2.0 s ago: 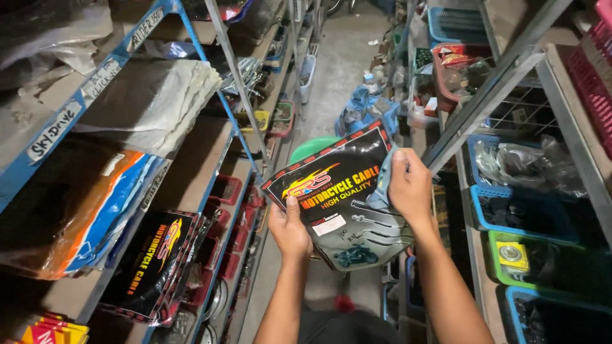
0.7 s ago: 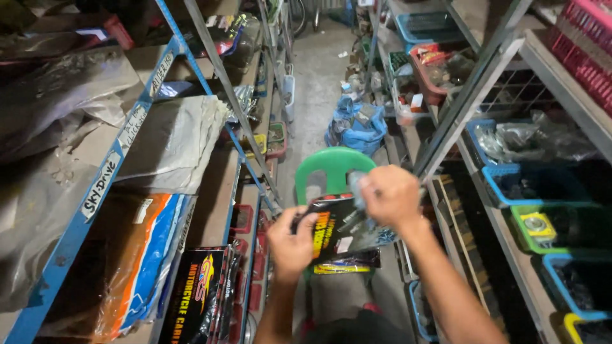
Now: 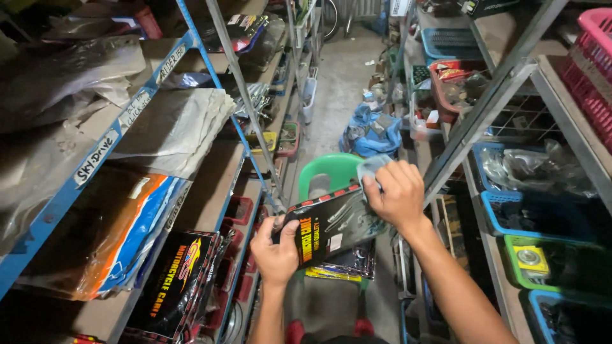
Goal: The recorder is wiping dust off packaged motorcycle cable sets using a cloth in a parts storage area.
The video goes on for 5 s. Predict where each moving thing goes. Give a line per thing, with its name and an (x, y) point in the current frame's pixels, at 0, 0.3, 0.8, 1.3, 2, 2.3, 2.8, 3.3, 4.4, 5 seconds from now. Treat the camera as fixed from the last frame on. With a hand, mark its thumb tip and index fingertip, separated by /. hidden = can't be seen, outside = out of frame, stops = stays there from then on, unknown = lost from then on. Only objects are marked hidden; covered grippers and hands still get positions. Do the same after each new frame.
black and grey motorcycle cable packet: (333, 225) (329, 227) (296, 224) (293, 205) (345, 213) (328, 211) (302, 198) (298, 189) (357, 214) (331, 220)
light blue cloth: (370, 172) (342, 170) (333, 184) (352, 187) (364, 185) (470, 146) (349, 201) (340, 207) (370, 209) (350, 191)
left hand: (294, 224)/(289, 221) (305, 223)/(303, 217) (255, 214)/(251, 218) (239, 207)/(238, 204) (337, 214)/(324, 179) (299, 205)/(295, 195) (270, 190)/(270, 189) (263, 180)/(260, 170) (347, 212)/(351, 201) (333, 215)/(334, 207)
right hand: (370, 172)/(379, 181) (350, 178)/(351, 176) (348, 173)/(356, 179) (372, 161)/(360, 169) (369, 178)/(377, 194) (515, 151)/(486, 152) (350, 183)/(352, 172) (346, 188)/(342, 182) (367, 218)/(373, 214) (333, 203)/(342, 196)

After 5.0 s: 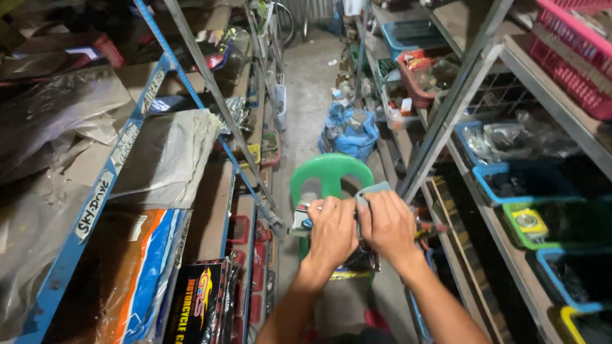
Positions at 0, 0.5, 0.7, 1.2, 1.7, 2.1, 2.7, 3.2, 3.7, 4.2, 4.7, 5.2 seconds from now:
black and grey motorcycle cable packet: (356, 226) (369, 227) (374, 226) (388, 232) (344, 254) (321, 243) (341, 228) (394, 238) (375, 242) (332, 258) (350, 263) (390, 244)
light blue cloth: (371, 193) (385, 198) (380, 192) (405, 215) (403, 226) (365, 217) (375, 210) (392, 187) (369, 190) (331, 208) (347, 210) (400, 202)
left hand: (355, 219)/(356, 212) (360, 219)/(364, 208) (361, 217)/(363, 199) (379, 225)/(383, 215) (326, 241)/(326, 232) (292, 235)/(292, 228) (341, 214)/(332, 213) (382, 211)/(381, 205) (361, 215)/(359, 221) (330, 234)/(328, 234) (346, 236)/(343, 244) (381, 220)/(380, 218)
right hand: (356, 208)/(363, 199) (376, 204)/(384, 213) (377, 211)/(376, 201) (397, 213)/(406, 211) (410, 203)/(414, 215) (362, 217)/(365, 197) (383, 199)/(377, 203) (390, 180)/(394, 176) (365, 184)/(373, 170) (343, 183)/(341, 181) (362, 186)/(360, 197) (411, 187)/(402, 180)

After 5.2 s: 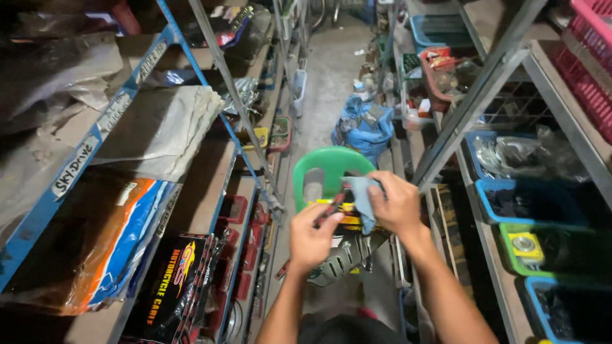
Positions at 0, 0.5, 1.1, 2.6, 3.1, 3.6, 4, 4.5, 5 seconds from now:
black and grey motorcycle cable packet: (344, 239) (334, 240) (288, 225) (330, 249) (321, 243) (339, 240) (333, 245) (307, 233) (307, 229)
light blue cloth: (361, 199) (348, 202) (347, 197) (334, 204) (354, 204) (350, 206) (337, 208) (337, 212) (343, 203)
left hand: (340, 214)/(339, 212) (324, 212)/(325, 211) (265, 199)/(263, 203) (321, 222)/(321, 220) (306, 226)/(298, 213) (320, 224)/(314, 222) (315, 219)/(307, 215) (282, 209)/(274, 209) (271, 202)/(266, 206)
right hand: (373, 185)/(369, 178) (362, 206)/(355, 181) (347, 199)/(355, 196) (326, 201)/(343, 206) (342, 209)/(360, 210) (347, 210)/(363, 206) (331, 212)/(348, 202) (330, 225)/(344, 216) (339, 218)/(355, 210)

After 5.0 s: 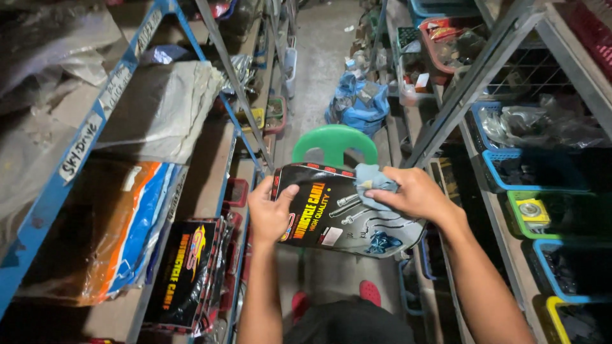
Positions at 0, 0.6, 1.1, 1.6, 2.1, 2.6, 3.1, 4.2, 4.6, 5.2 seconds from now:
black and grey motorcycle cable packet: (339, 212) (330, 189) (335, 146) (323, 152) (320, 156) (346, 159) (317, 178) (200, 260) (194, 261) (194, 261)
light blue cloth: (373, 183) (487, 130) (345, 162) (341, 177) (354, 184) (389, 186) (373, 209) (239, 217) (241, 229) (235, 225)
left hand: (301, 185)/(296, 190) (281, 180)/(281, 179) (320, 197)/(320, 189) (307, 194)/(317, 193) (299, 198)/(305, 187) (306, 207)/(303, 192) (294, 224)/(289, 221) (188, 318)/outside (206, 320)/(177, 329) (190, 308)/(169, 315)
right hand: (370, 199)/(386, 191) (489, 132)/(497, 130) (326, 203)/(322, 172) (328, 201)/(331, 170) (347, 200)/(354, 175) (385, 185)/(381, 183) (370, 209)/(365, 205) (237, 216)/(231, 215) (237, 229)/(235, 226) (232, 222)/(229, 217)

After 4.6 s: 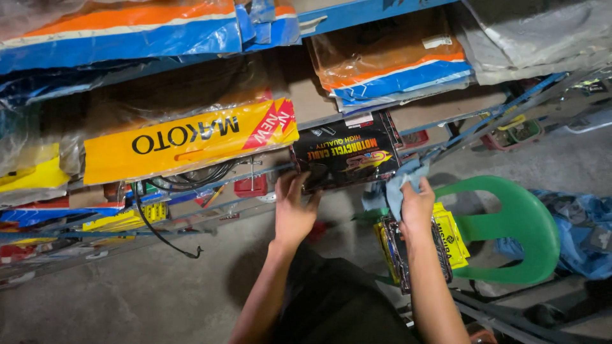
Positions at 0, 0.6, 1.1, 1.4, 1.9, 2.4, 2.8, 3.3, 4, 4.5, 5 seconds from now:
black and grey motorcycle cable packet: (342, 145) (341, 144) (306, 132) stops
light blue cloth: (404, 183) (403, 174) (433, 223) (437, 233) (424, 228) (417, 251) (446, 270) (464, 269) (481, 290) (411, 331) outside
dark red-bordered cable packet: (404, 254) (404, 254) (404, 254) (404, 254) (404, 229) (403, 252) (409, 262) (424, 245) (413, 227) (418, 239) (437, 277)
left hand: (321, 193)/(310, 174) (325, 175)/(316, 161) (411, 210)/(416, 202) (420, 206)/(418, 200) (418, 204)/(412, 195) (432, 227)/(425, 220) (451, 269)/(452, 263) (447, 264)/(458, 256) (380, 245)/(396, 225) (390, 283)/(434, 292) outside
right hand: (401, 180)/(403, 175) (405, 171)/(409, 164) (434, 222)/(437, 221) (436, 234)/(438, 232) (421, 231)/(424, 230) (411, 254)/(414, 251) (427, 275)/(439, 274) (447, 276)/(460, 267) (425, 285)/(460, 271) (357, 313)/(361, 321) outside

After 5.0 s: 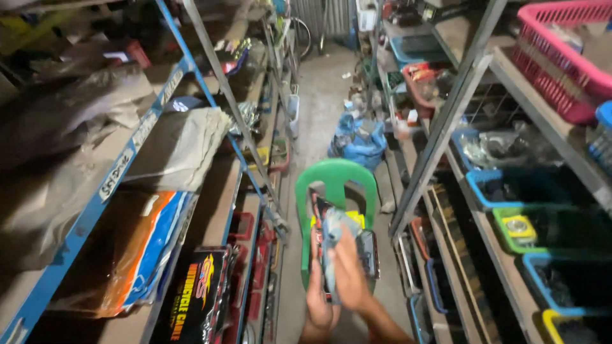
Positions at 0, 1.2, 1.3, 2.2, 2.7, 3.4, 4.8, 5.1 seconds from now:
light blue cloth: (335, 239) (326, 218) (314, 227) (309, 231) (339, 201) (352, 196) (310, 217) (317, 224)
dark red-bordered cable packet: (325, 225) (326, 230) (318, 228) (321, 245) (342, 217) (349, 211) (311, 242) (317, 214)
left hand: (316, 260)/(318, 229) (316, 237)/(315, 210) (295, 244)/(302, 220) (301, 255)/(305, 228) (329, 227)/(328, 199) (350, 211)/(342, 187) (293, 261)/(289, 225) (296, 237)/(297, 204)
right hand: (331, 257)/(327, 236) (330, 225)/(321, 206) (323, 239)/(312, 219) (302, 240)/(315, 201) (342, 222)/(341, 202) (352, 209)/(348, 184) (304, 232)/(305, 210) (317, 246)/(316, 223)

